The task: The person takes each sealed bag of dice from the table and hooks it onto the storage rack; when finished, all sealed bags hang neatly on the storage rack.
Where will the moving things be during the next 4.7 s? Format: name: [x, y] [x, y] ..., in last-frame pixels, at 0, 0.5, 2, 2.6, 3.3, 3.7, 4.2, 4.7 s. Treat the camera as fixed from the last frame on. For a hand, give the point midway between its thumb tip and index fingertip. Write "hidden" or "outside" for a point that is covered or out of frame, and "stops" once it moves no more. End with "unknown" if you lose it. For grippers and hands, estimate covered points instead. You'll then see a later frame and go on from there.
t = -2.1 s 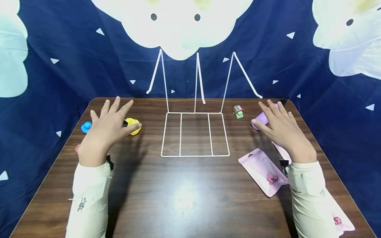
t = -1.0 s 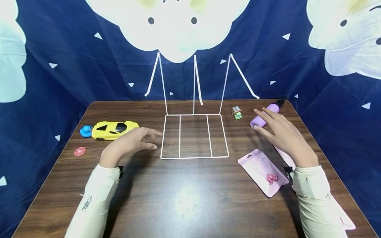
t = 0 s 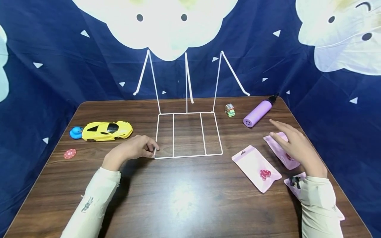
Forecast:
right hand: [267, 127] [279, 134] [297, 148] [295, 150] [296, 151] stops

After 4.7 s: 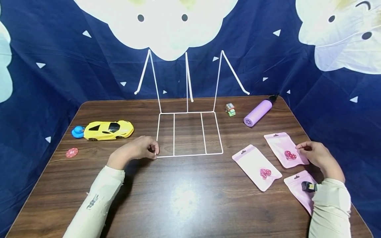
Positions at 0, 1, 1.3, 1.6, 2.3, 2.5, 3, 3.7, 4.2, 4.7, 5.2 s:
pink sealed bag of red dice: [286, 150] [286, 143] [288, 136] [290, 131] [294, 123] [293, 122] [300, 118] [303, 117] [302, 115] [301, 114] [305, 113]
right hand: [298, 151] [297, 141] [299, 137] [303, 134] [307, 127] [307, 126] [315, 123] stops

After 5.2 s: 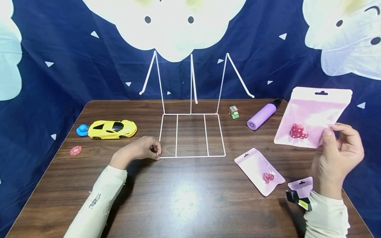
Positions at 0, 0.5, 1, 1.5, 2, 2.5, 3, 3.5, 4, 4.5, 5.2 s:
pink sealed bag of red dice: [311, 117] [310, 117] [303, 118] [285, 122] [273, 125] [263, 127] [256, 128] [250, 128] [241, 127] [234, 124] [228, 122]
right hand: [323, 126] [322, 126] [314, 127] [297, 130] [285, 133] [276, 135] [269, 136] [263, 135] [255, 133] [247, 130] [242, 128]

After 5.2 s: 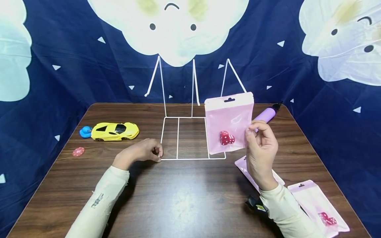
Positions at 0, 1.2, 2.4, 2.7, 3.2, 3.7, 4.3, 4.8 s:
pink sealed bag of red dice: [229, 124] [218, 127] [201, 127] [192, 127] [185, 127] [181, 126] [171, 125] [160, 123]
left hand: [154, 160] [147, 157] [112, 140] [105, 137] [89, 137] [86, 136] [89, 137] [91, 136]
right hand: [243, 129] [234, 131] [218, 131] [210, 130] [204, 131] [200, 130] [190, 128] [181, 127]

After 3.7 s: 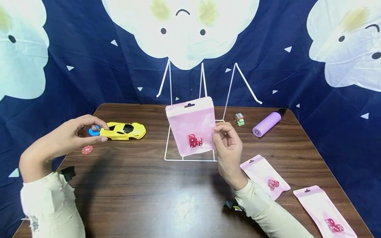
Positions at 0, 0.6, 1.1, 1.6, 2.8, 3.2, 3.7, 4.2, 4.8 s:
pink sealed bag of red dice: [192, 126] [181, 125] [172, 123] [168, 121] [159, 120] [163, 117] [164, 109] stops
left hand: [98, 134] [102, 135] [103, 135] [104, 135] [103, 136] [104, 135] [104, 136] [106, 135] [108, 135]
right hand: [209, 130] [199, 129] [190, 128] [186, 126] [177, 123] [179, 122] [188, 116] stops

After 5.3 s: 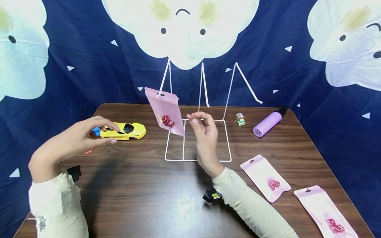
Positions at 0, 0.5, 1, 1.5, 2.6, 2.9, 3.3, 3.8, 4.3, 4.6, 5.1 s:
left hand: [110, 136] [110, 136] [114, 137] [131, 142] [151, 152] [156, 156] [160, 159] stops
right hand: [188, 118] [188, 118] [193, 118] [197, 118] [206, 121] [212, 122] [216, 124] [220, 125] [224, 128] [230, 133] [241, 140]

